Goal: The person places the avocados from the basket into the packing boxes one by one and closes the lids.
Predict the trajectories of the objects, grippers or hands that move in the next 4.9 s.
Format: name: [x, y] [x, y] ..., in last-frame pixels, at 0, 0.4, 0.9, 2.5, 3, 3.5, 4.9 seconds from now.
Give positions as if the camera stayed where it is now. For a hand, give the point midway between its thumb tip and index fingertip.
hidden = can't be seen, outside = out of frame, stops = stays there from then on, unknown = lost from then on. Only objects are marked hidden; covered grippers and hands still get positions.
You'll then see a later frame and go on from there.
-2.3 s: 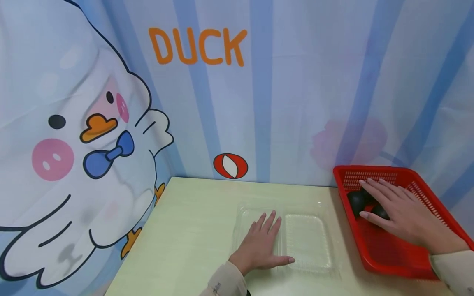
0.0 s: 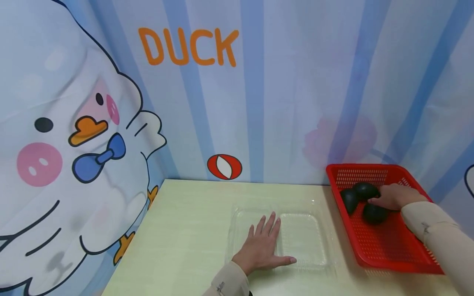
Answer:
right hand: [364, 197] [360, 200] [356, 205] unknown

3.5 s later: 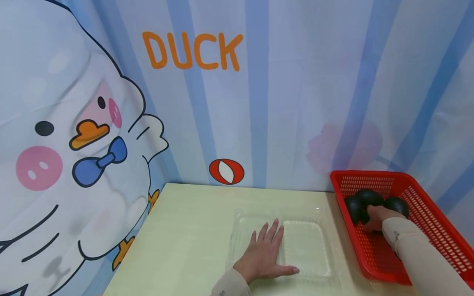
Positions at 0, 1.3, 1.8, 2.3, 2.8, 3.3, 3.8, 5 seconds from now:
dark green avocado: hidden hidden [376, 210] [382, 205] [385, 201] [385, 195] [382, 193] [365, 197]

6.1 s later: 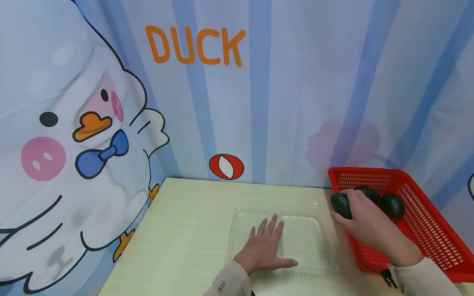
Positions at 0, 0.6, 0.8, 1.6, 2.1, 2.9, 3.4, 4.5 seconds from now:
dark green avocado: [341, 206] [329, 212] [325, 214] [311, 222] [304, 228] [296, 236] [292, 240] [290, 243]
right hand: [327, 201] [316, 208] [312, 211] [302, 218] [296, 223] [290, 232] [287, 234] [286, 233]

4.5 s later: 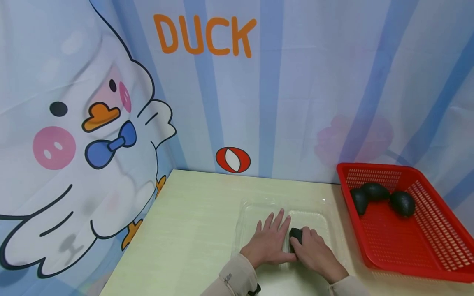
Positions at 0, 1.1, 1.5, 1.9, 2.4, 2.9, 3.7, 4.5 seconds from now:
right hand: [292, 228] [303, 226] [310, 217] [321, 209] [335, 197] [344, 187] [346, 189] [348, 183]

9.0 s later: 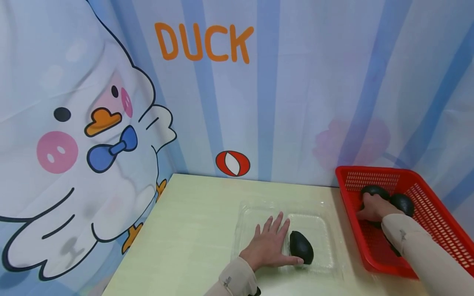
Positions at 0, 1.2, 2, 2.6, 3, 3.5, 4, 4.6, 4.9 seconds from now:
dark green avocado: [363, 206] [363, 199] [365, 194] [353, 202] [340, 210] [328, 218] [322, 225] [318, 235] [317, 239]
right hand: [350, 202] [351, 196] [350, 192] [337, 200] [326, 208] [315, 213] [310, 219] [307, 225] [306, 226]

